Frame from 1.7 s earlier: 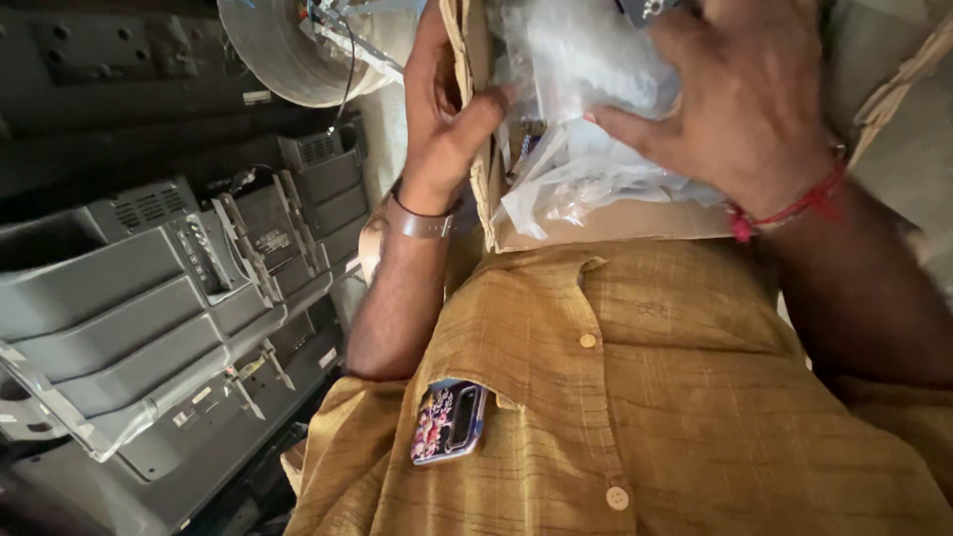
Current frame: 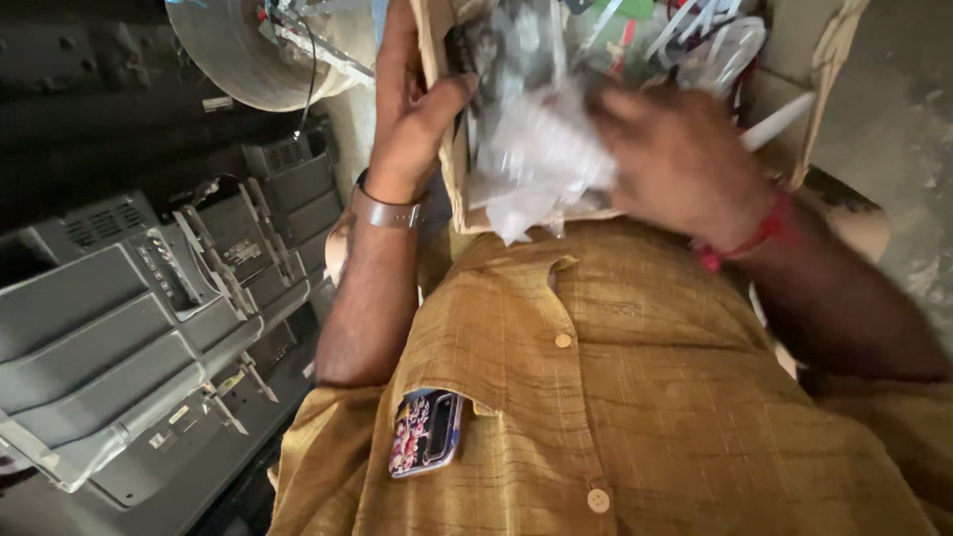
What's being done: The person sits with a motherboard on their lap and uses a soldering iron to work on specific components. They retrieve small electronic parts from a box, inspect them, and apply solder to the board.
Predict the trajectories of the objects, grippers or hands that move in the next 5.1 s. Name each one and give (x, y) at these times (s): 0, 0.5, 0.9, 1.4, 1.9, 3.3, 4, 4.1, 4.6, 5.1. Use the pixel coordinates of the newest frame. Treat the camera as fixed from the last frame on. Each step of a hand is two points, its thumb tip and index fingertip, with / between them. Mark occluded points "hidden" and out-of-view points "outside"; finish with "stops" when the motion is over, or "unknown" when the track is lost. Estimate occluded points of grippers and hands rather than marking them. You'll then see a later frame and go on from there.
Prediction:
cardboard parts box: (625, 97) (594, 114) (601, 102) (583, 84) stops
clear plastic bags: (543, 141) (571, 100) (535, 101) (554, 52) (572, 64) (598, 71) (646, 60) (646, 55) (597, 72) (575, 80)
left hand: (461, 92)/outside (465, 82)/(452, 15) (459, 59)/(446, 37) (586, 153)/(621, 87) (579, 112)/(617, 24) (555, 77)/(585, 44) (545, 77)/(552, 58) (552, 101)/(595, 63) (530, 128)/(557, 96) (517, 86)/(528, 63)
right hand: (602, 159)/(576, 97) (648, 125)/(643, 31) (614, 145)/(563, 29) (648, 68)/(657, 52) (714, 27)/(720, 46) (610, 129)/(613, 92) (607, 150)/(602, 150) (612, 137)/(606, 137) (649, 136)/(666, 123) (678, 93)/(680, 97)

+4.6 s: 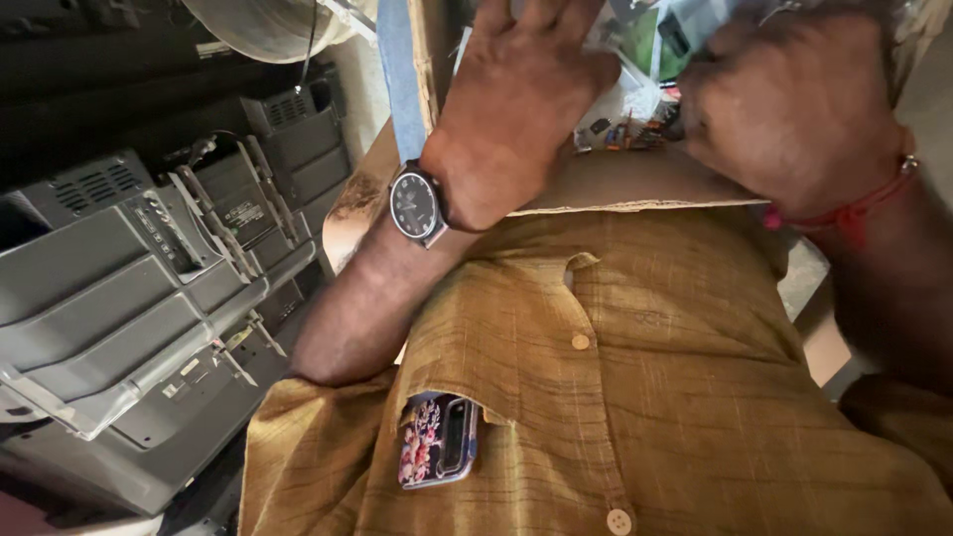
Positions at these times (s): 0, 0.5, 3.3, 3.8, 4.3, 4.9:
clear plastic bags: (655, 45) (628, 55) (619, 83) hidden hidden (690, 3)
left hand: (567, 109)/(603, 73) (556, 59)/(572, 31) (620, 15)/(594, 23) unknown
right hand: (705, 123)/(730, 109) (754, 78)/(757, 83) (655, 89)/(679, 65) (620, 111)/(645, 74) (597, 121)/(613, 82) (625, 172)/(627, 133)

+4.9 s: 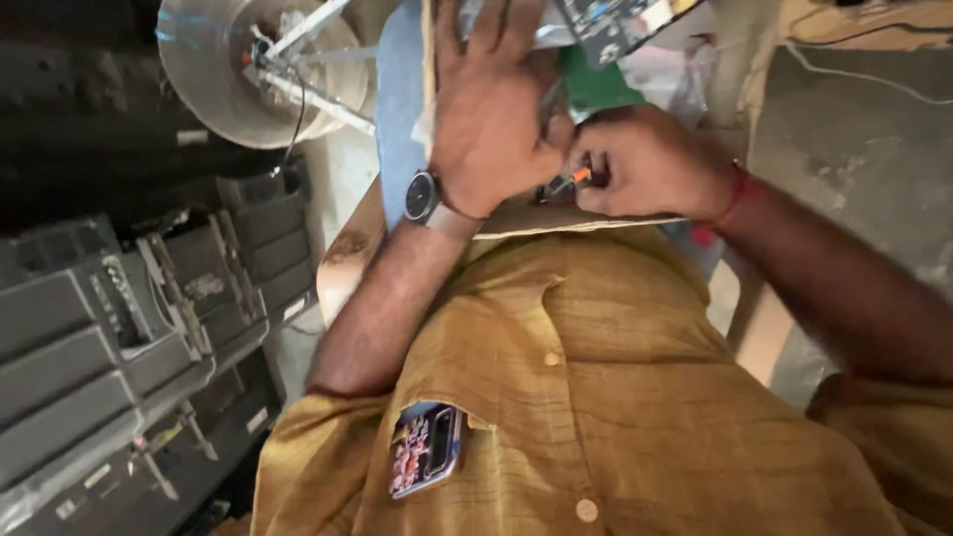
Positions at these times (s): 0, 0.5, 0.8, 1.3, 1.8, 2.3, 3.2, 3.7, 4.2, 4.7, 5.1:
cardboard parts box: (603, 97) (603, 97) (603, 97) (603, 97) (603, 97) (603, 97) (603, 97) (603, 97) (603, 97) (604, 83) (522, 111)
clear plastic bags: (603, 71) (601, 61) (623, 68) stops
orange capacitor: (582, 176) (646, 137) (633, 140) (627, 151) (624, 119) (619, 116) (619, 121) (628, 127) (616, 127) (561, 139) (282, 348)
left hand: (560, 121)/(551, 74) (614, 147)/(633, 88) (604, 141)/(640, 92) (613, 151)/(617, 129) (600, 115)/(601, 105) (597, 104)/(590, 99) (603, 107)/(601, 95) (603, 110)/(612, 107) (592, 106)/(599, 105) (536, 106)/(538, 102) (225, 331)/(231, 317)
right hand: (573, 194)/(571, 164) (660, 134)/(662, 125) (644, 136)/(644, 126) (637, 138)/(633, 135) (642, 131)/(631, 97) (619, 128)/(629, 108) (619, 129)/(639, 97) (952, 35)/outside (874, 44)/outside (664, 226)/(645, 202) (634, 242)/(611, 231)

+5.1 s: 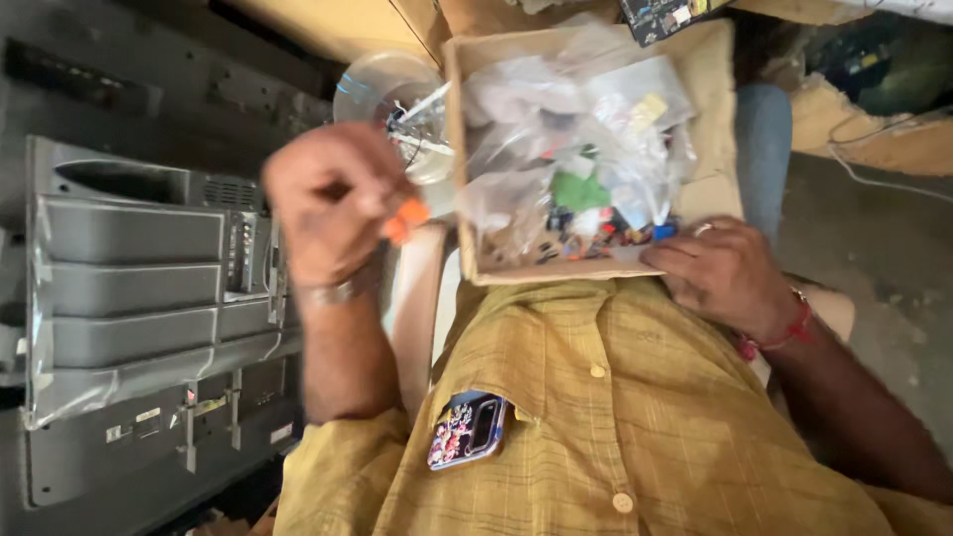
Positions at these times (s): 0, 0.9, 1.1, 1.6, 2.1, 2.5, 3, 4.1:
orange capacitor: (404, 220) (371, 207) (439, 161) (565, 163) (658, 187) (680, 187) (722, 182) (651, 180)
black motherboard: (670, 15) (670, 15) (670, 15) (670, 15) (670, 15) outside (652, 6) (637, 155)
left hand: (379, 190)/(380, 190) (333, 205)/(337, 203) (402, 174)/(405, 164) (535, 181)/(553, 161) (543, 37)/(563, 39) outside/(586, 16) (573, 6)/outside (584, 199)/(593, 170)

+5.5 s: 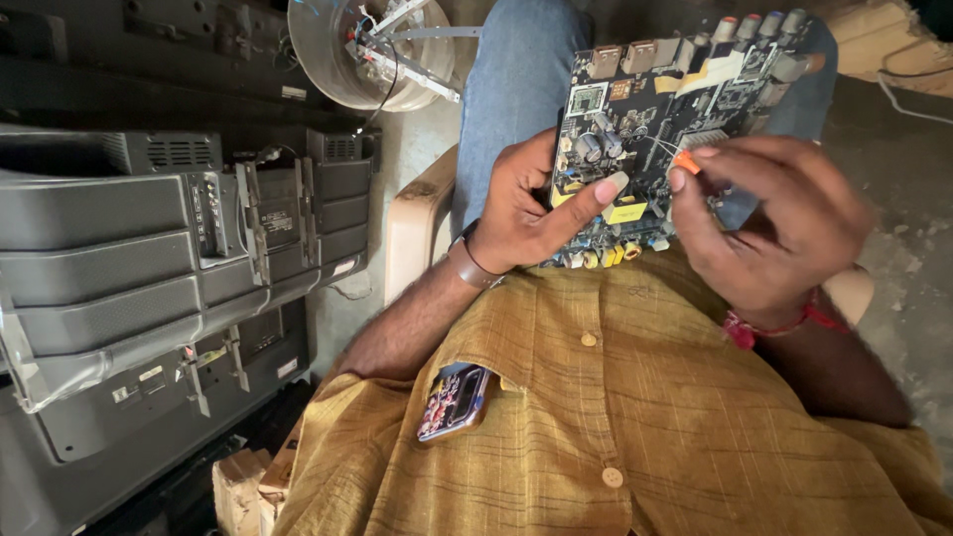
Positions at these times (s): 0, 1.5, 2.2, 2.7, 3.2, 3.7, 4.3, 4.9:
orange capacitor: (686, 162) (669, 158) (672, 154) (677, 166) (682, 168) (678, 173) (671, 172) (666, 159)
left hand: (611, 184)/(620, 154) (619, 190)/(623, 159) (626, 193)/(632, 160) (631, 203)/(636, 166) (631, 205)/(636, 168) (632, 214)/(635, 175) stops
right hand: (675, 168)/(701, 150) (668, 171)/(671, 170) (681, 172)/(727, 112) (684, 164)/(699, 169) (668, 173)/(682, 179) (672, 189)/(686, 178) (670, 181)/(675, 180) (663, 179)/(672, 170)

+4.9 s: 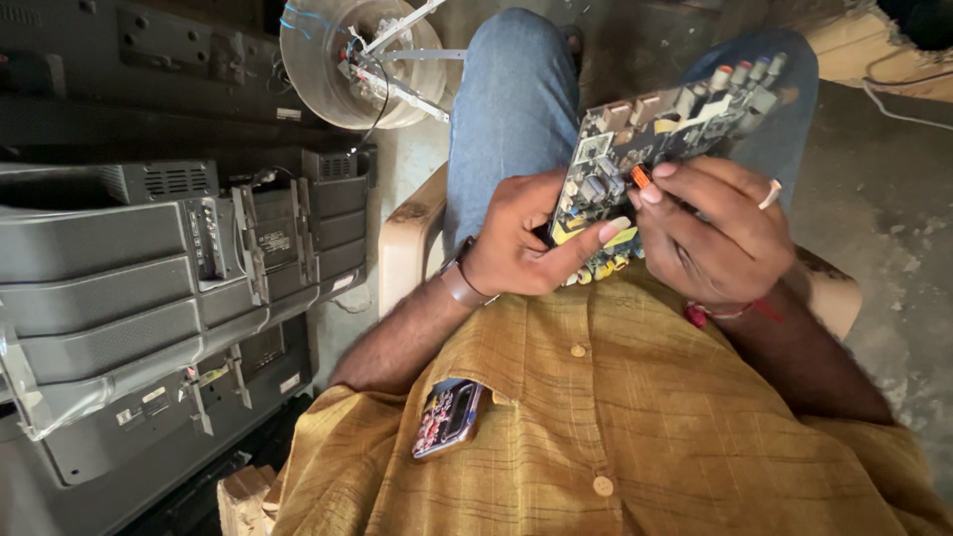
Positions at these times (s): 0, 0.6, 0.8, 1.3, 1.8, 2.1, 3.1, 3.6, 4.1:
orange capacitor: (640, 177) (606, 145) (606, 145) (606, 145) (606, 145) (606, 145) (584, 109) (564, 98) hidden
black motherboard: (658, 161) (644, 157) (650, 155) (646, 161) (641, 154) (636, 144) (626, 128) (603, 113) (520, 106)
left hand: (611, 231)/(618, 189) (581, 190)/(590, 160) (577, 186)/(590, 154) (578, 185)/(591, 153) (570, 184)/(583, 149) (565, 176)/(576, 138) (609, 182)/(569, 116) (620, 204)/(555, 100) (523, 155)/(524, 139)
right hand: (642, 194)/(649, 187) (716, 189)/(753, 162) (804, 161)/(829, 110) (616, 119)/(602, 91) (754, 154)/(753, 126) (716, 190)/(684, 187) (653, 188)/(641, 177) (612, 196)/(625, 192) (551, 200)/(552, 156)

